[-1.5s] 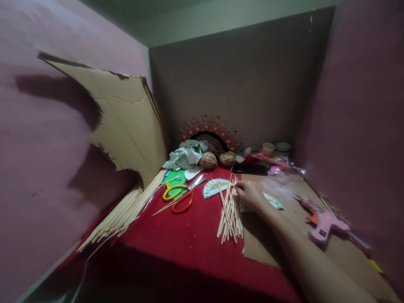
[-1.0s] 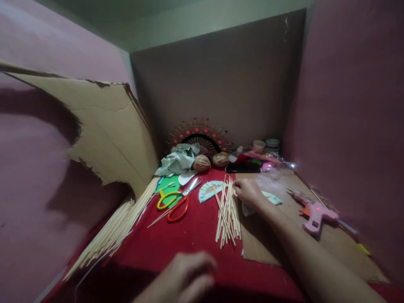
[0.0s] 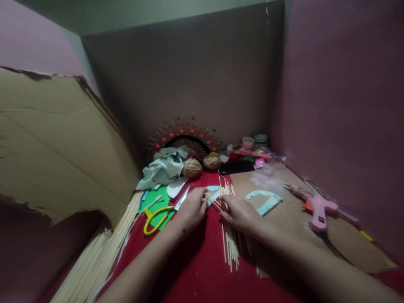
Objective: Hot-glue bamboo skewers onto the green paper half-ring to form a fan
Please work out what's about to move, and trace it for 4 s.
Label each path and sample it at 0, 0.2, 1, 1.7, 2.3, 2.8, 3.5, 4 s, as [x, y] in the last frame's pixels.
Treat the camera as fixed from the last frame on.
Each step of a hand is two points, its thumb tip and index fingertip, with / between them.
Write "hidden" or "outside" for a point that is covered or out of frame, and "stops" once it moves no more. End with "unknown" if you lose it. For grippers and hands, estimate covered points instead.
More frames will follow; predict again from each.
bunch of short bamboo skewers: [231, 223] [230, 224] [236, 228] [236, 228] [233, 211] [232, 207] [233, 212] [231, 208]
yellow and red scissors: [165, 214] [165, 214] [179, 213] [169, 212] [141, 213] stops
green paper half-ring: [213, 194] [213, 194] [213, 194] [213, 194] [213, 194] [206, 192] [187, 189] [188, 191]
left hand: [207, 201]/[211, 193] [207, 207]/[204, 189] [181, 207]/[179, 192] [164, 215]/[174, 199] [185, 213]/[189, 198] [199, 202]/[198, 186] [184, 195]/[178, 182] [186, 195]/[180, 182]
right hand: [224, 211]/[222, 207] [218, 214]/[220, 204] [228, 206]/[225, 201] [228, 201]/[228, 203] [215, 230]/[215, 232] [223, 254]/[213, 225] [229, 240]/[216, 220] [244, 260]/[224, 228]

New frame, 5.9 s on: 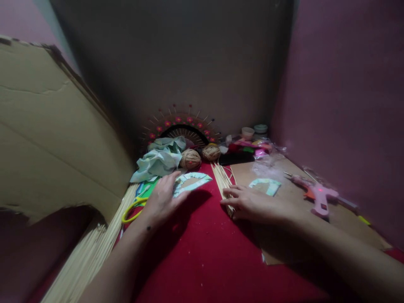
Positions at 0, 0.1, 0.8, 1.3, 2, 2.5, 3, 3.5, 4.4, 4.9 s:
green paper half-ring: [191, 182] [192, 182] [211, 222] [214, 224] [216, 222] [216, 221] [209, 223] [208, 225] [212, 228] [211, 229]
left hand: [187, 189]/[183, 173] [188, 190]/[183, 174] [199, 227]/[206, 206] [200, 238]/[211, 208] [203, 234]/[214, 205] [206, 234]/[213, 204] [200, 209]/[199, 215] [191, 228]/[200, 220] [199, 237]/[205, 214] [202, 221]/[203, 214]
right hand: [235, 218]/[220, 206] [239, 222]/[222, 202] [243, 189]/[231, 188] [238, 161]/[232, 152] [237, 157]/[231, 152] [233, 195]/[221, 184] [231, 223]/[222, 223] [230, 227]/[219, 227] [240, 198]/[230, 199] [234, 196]/[230, 192]

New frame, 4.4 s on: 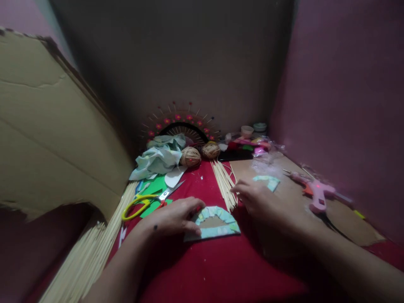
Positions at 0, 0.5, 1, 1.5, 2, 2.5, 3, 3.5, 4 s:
pink hot glue gun: [317, 192] [317, 192] [317, 192] [317, 192] [315, 189] [308, 206] [296, 233] [282, 248] [286, 251]
single bamboo skewer: hidden hidden hidden [209, 198] [205, 195] [191, 189] [181, 187] [186, 188] [187, 189]
left hand: [200, 234]/[206, 211] [203, 218]/[204, 211] [203, 205]/[203, 201] [210, 191]/[210, 195] [207, 190]/[206, 192] [192, 184]/[192, 185] [184, 182]/[182, 185] [194, 187]/[192, 192] [196, 190]/[196, 193]
right hand: [240, 195]/[231, 196] [234, 193]/[230, 189] [242, 192]/[234, 185] [291, 201]/[287, 200] [310, 196]/[317, 188] unknown

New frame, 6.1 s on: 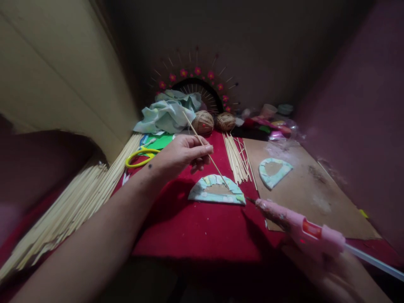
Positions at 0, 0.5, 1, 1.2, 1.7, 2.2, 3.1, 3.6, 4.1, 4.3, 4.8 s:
pink hot glue gun: [306, 234] [296, 232] [291, 229] [286, 229] [300, 235] [289, 229] [290, 229] [281, 227] [284, 224] [295, 224] [286, 228]
single bamboo skewer: [206, 151] [207, 180] [208, 184] stops
left hand: [214, 150]/[211, 154] [219, 166]/[212, 173] [223, 173]/[215, 180] stops
right hand: [283, 235]/[264, 206] [281, 241]/[263, 208] [274, 236]/[257, 208] [271, 238]/[254, 207] [282, 242]/[264, 210] [272, 241]/[257, 207] [270, 241]/[256, 208] [267, 238]/[253, 206] [268, 235]/[253, 203] [275, 236]/[259, 201] [268, 240]/[254, 207]

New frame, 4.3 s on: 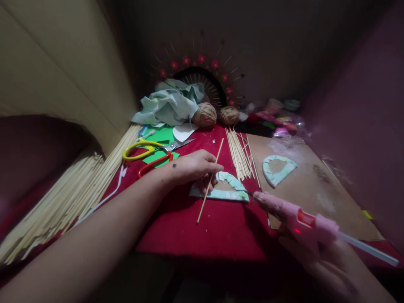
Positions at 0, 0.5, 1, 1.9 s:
pink hot glue gun: [304, 225] [294, 229] [299, 231] [306, 232]
right hand: [282, 236]/[265, 199] [274, 241]/[258, 205] [283, 239]/[262, 206] [292, 247]/[271, 206]

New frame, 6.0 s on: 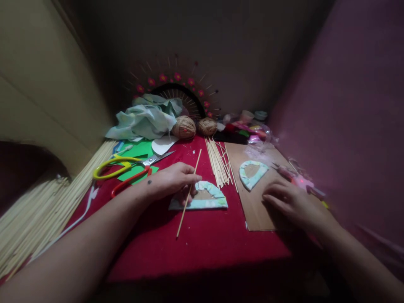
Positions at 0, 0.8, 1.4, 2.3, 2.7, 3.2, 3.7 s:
green paper half-ring: [201, 196] [201, 208] [211, 204] stops
single bamboo skewer: [189, 193] [204, 187] [245, 174] [241, 197] [255, 210] [251, 210] [253, 208]
left hand: [207, 180]/[197, 186] [219, 174]/[210, 183] [218, 194]/[216, 169] [198, 208]/[212, 178] [197, 210]/[211, 185] [203, 218]/[211, 187] [203, 216]/[211, 191]

